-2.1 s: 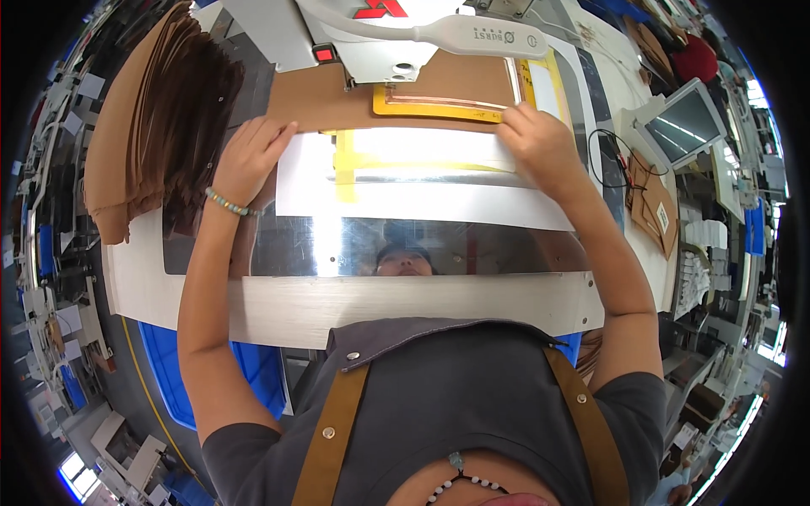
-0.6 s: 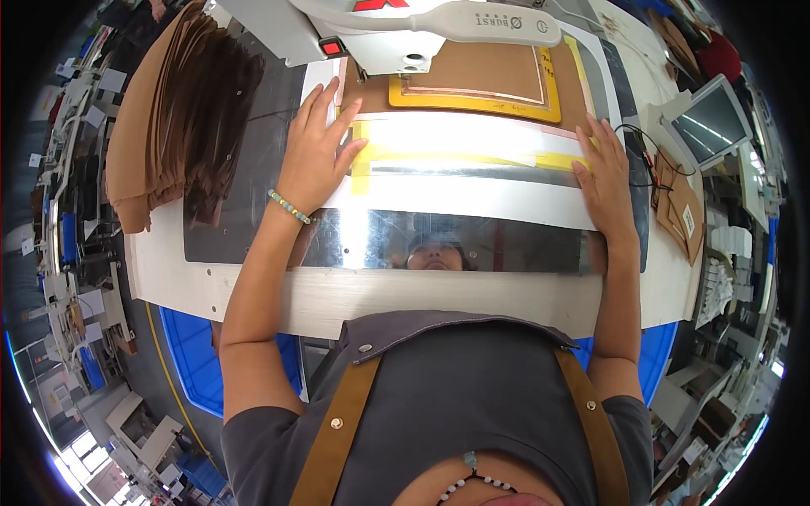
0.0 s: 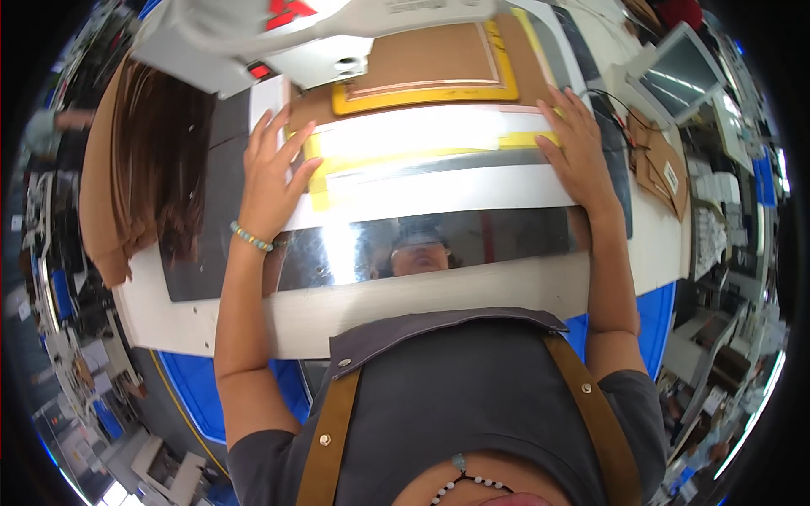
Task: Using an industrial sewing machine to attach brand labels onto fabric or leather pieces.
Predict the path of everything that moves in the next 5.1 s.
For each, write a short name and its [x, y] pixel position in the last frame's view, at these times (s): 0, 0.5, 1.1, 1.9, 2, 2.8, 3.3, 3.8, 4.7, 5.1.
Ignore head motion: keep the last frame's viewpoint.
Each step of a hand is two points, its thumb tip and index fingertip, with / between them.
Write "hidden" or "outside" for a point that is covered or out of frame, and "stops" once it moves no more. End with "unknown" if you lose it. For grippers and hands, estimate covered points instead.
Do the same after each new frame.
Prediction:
brown pocket piece with brand label: [663, 170] [669, 168] [671, 77] [638, 108] [637, 105] [419, 61] [419, 64] [417, 61] [422, 60] [423, 56]
left hand: [316, 160]/[314, 126] [301, 159]/[303, 124] [300, 165]/[300, 129] [294, 168]/[296, 131] [278, 173]/[280, 135] [312, 106]/[317, 83] [328, 84]/[344, 61] [316, 82]/[324, 66] [319, 77]/[329, 52] [320, 64]/[327, 43]
right hand: [539, 136]/[543, 102] [677, 141]/[680, 133] [663, 89]/[666, 80] [634, 108]/[632, 106] [635, 103]/[634, 102] [402, 53]/[394, 52] [396, 57]/[392, 57] [407, 41]/[393, 36] [379, 88]/[353, 99] [377, 82]/[352, 92]

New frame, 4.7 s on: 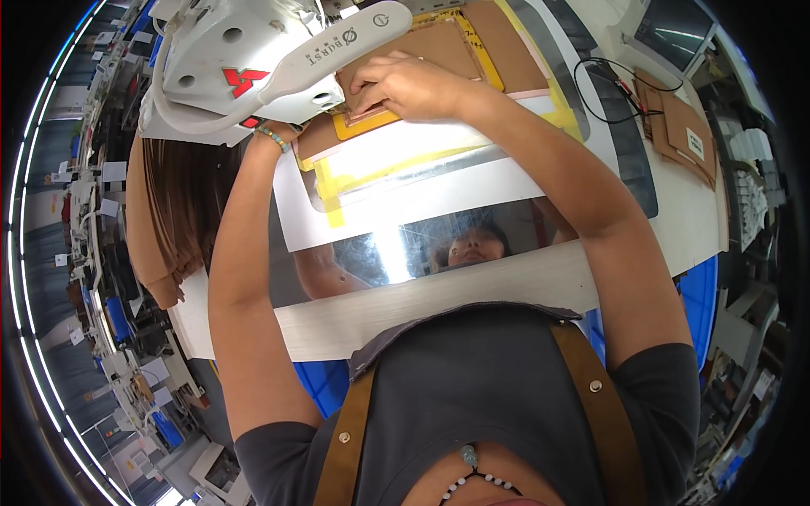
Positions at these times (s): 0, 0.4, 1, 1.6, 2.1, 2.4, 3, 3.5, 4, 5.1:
large brown fabric panel: [414, 72] [414, 72] [414, 72] [414, 72] [414, 72] [428, 128] [427, 128] [415, 130] [384, 140] [323, 166]
brown pocket piece with brand label: [408, 68] [406, 63] [410, 77] [416, 107] [428, 127] [425, 124] [429, 123] [417, 127] [387, 138] [324, 162]
left hand: [327, 96]/[332, 71] [325, 85]/[327, 63] [315, 103]/[319, 86] [284, 134]/[292, 126] [326, 161]/[338, 148] [390, 166]/[399, 130] [397, 163]/[393, 126] [397, 157]/[385, 122] [415, 157]/[400, 124] [366, 146]/[365, 123]
right hand: [380, 100]/[358, 115] [377, 95]/[356, 108] [376, 85]/[352, 85] [389, 108]/[366, 112] [426, 107]/[406, 104] [496, 102]/[473, 85] [498, 104]/[484, 94] [488, 103]/[479, 96] [460, 110]/[439, 94] [446, 135]/[436, 124]

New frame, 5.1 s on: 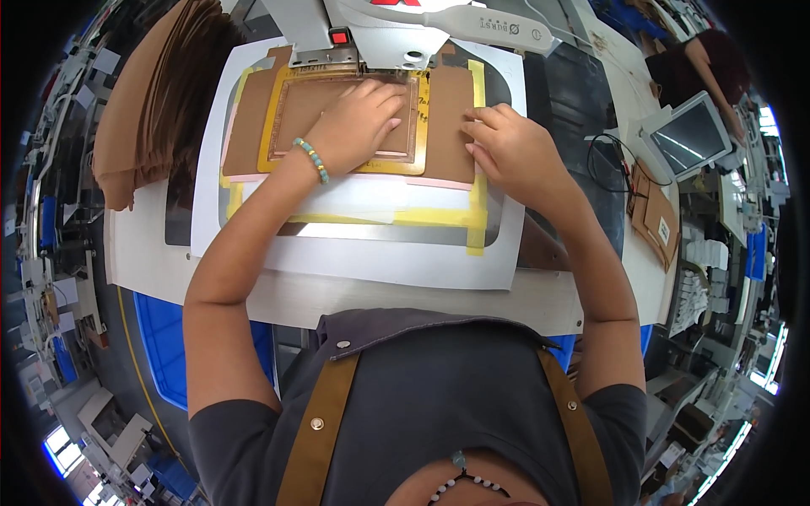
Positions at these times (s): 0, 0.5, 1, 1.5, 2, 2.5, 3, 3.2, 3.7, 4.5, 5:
large brown fabric panel: [346, 123] [336, 126] [337, 120] [340, 105] [348, 77] [360, 61] [352, 75] [347, 79] [398, 81] [425, 67] [189, 243]
brown pocket piece with brand label: [346, 120] [337, 120] [339, 114] [342, 101] [346, 74] [351, 59] [343, 72] [343, 72] [403, 76] [445, 73] [170, 274]
white paper strip: hidden hidden hidden hidden hidden hidden [352, 122] [352, 122] [352, 122] [401, 129] [432, 141]
left hand: [395, 122]/[402, 101] [362, 169]/[383, 142] [358, 174]/[381, 145] [365, 159]/[388, 130] [374, 129]/[385, 104] [366, 102]/[368, 81] [248, 82]/[245, 63] [252, 82]/[252, 64] [299, 76]/[288, 63] [326, 36]/[320, 36] [117, 314]/[101, 300]
right hand: [477, 143]/[473, 130] [423, 142]/[400, 124] [419, 148]/[401, 124] [477, 117]/[458, 93] [483, 112]/[470, 93] [481, 118]/[470, 99] [488, 116]/[477, 100] [506, 142]/[492, 125] [394, 151]/[382, 130] [425, 142]/[428, 134] [435, 105]/[435, 106]

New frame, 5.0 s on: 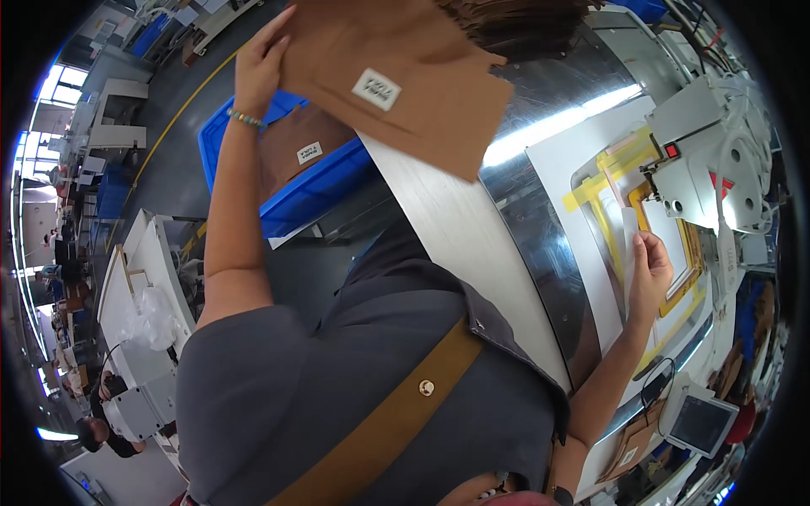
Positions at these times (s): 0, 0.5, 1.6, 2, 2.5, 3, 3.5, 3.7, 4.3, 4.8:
large brown fabric panel: [392, 82] [291, 152] hidden hidden hidden hidden [328, 124] stops
brown pocket piece with brand label: [382, 78] [291, 159] hidden hidden hidden hidden hidden hidden hidden hidden
white paper strip: [632, 257] [621, 259] [679, 244] [677, 248] [676, 253] [672, 245] [683, 235] stops
left hand: [287, 40]/[291, 15] [251, 194]/[253, 184] [598, 222]/[615, 191] [600, 214]/[619, 188] [598, 211]/[614, 187] [600, 213]/[614, 187] [603, 212]/[621, 190] [606, 184]/[619, 163] outside [538, 37]/[549, 36]
right hand: [638, 238]/[635, 237] [636, 242]/[633, 240] [642, 218]/[641, 216] [675, 260]/[681, 255] [660, 292]/[660, 291] [671, 287]/[665, 287] [647, 234]/[636, 208] [659, 257]/[656, 229] [678, 281]/[677, 268] [667, 268]/[665, 252]

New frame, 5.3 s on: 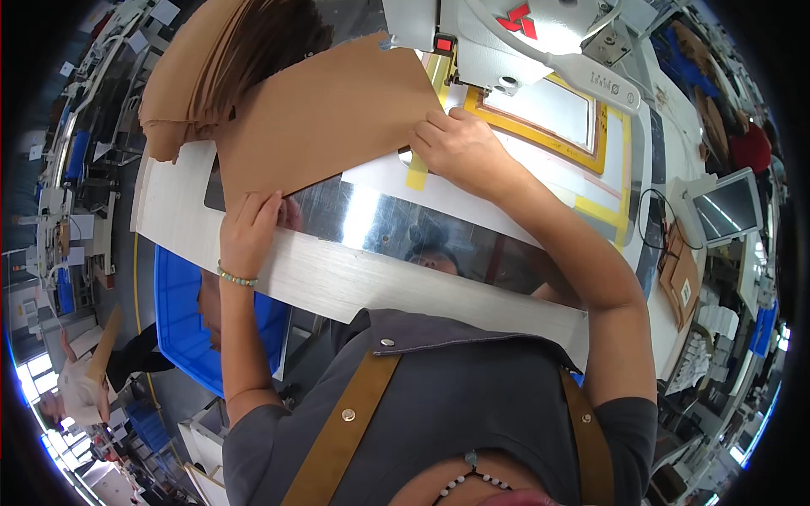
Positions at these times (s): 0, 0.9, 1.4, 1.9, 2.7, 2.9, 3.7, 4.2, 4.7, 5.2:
large brown fabric panel: [327, 116] [538, 110] stops
brown pocket piece with brand label: [680, 282] [680, 282] [680, 282] [680, 282] [680, 282] [680, 282] [705, 262] [535, 99] [525, 103] [513, 97]
left hand: [274, 206]/[280, 192] [420, 116]/[447, 104] [415, 121]/[438, 110] [406, 123]/[426, 109] [413, 138]/[423, 109] [411, 136]/[422, 109] [399, 134]/[415, 109] [434, 112]/[450, 84] [454, 87]/[481, 74] [436, 72]/[447, 61]
right hand: [431, 150]/[423, 139] [613, 191]/[612, 182] [611, 196]/[608, 181] [609, 202]/[609, 184] [602, 205]/[613, 185] [602, 208]/[614, 187] [700, 272]/[708, 271] [544, 96]/[537, 90] [529, 103]/[523, 96] [516, 100]/[511, 93]

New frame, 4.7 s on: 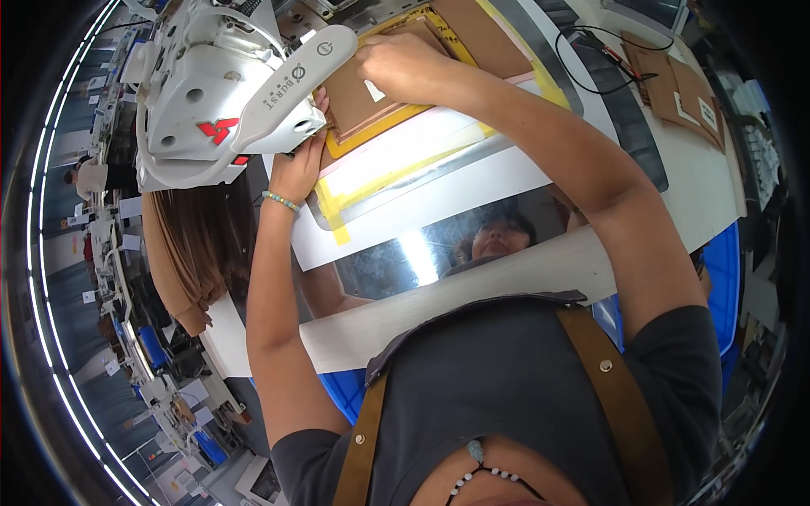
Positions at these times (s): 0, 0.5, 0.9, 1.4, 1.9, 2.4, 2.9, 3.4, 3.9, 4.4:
large brown fabric panel: [397, 80] [397, 80] [397, 80] [397, 80] [397, 80] [397, 80] [397, 80] [397, 80] [396, 130] [415, 116]
brown pocket piece with brand label: [383, 81] [379, 81] [388, 74] [376, 79] [386, 70] [387, 67] [388, 89] [410, 118] [394, 127] [407, 129]
left hand: [321, 130]/[329, 100] [312, 122]/[313, 105] [313, 116]/[314, 99] [312, 124]/[309, 101] [319, 113]/[317, 87] [317, 101]/[316, 80] [296, 130]/[289, 116] [294, 169]/[297, 158] [346, 180]/[347, 158] [387, 168]/[369, 140]
right hand: [386, 77]/[378, 77] [373, 88]/[365, 86] [358, 130]/[345, 139] [363, 116]/[347, 128] [367, 112]/[349, 125] [367, 109]/[352, 119] [358, 96]/[338, 101] [373, 115]/[356, 125] [424, 93]/[399, 88] [462, 98]/[436, 81]

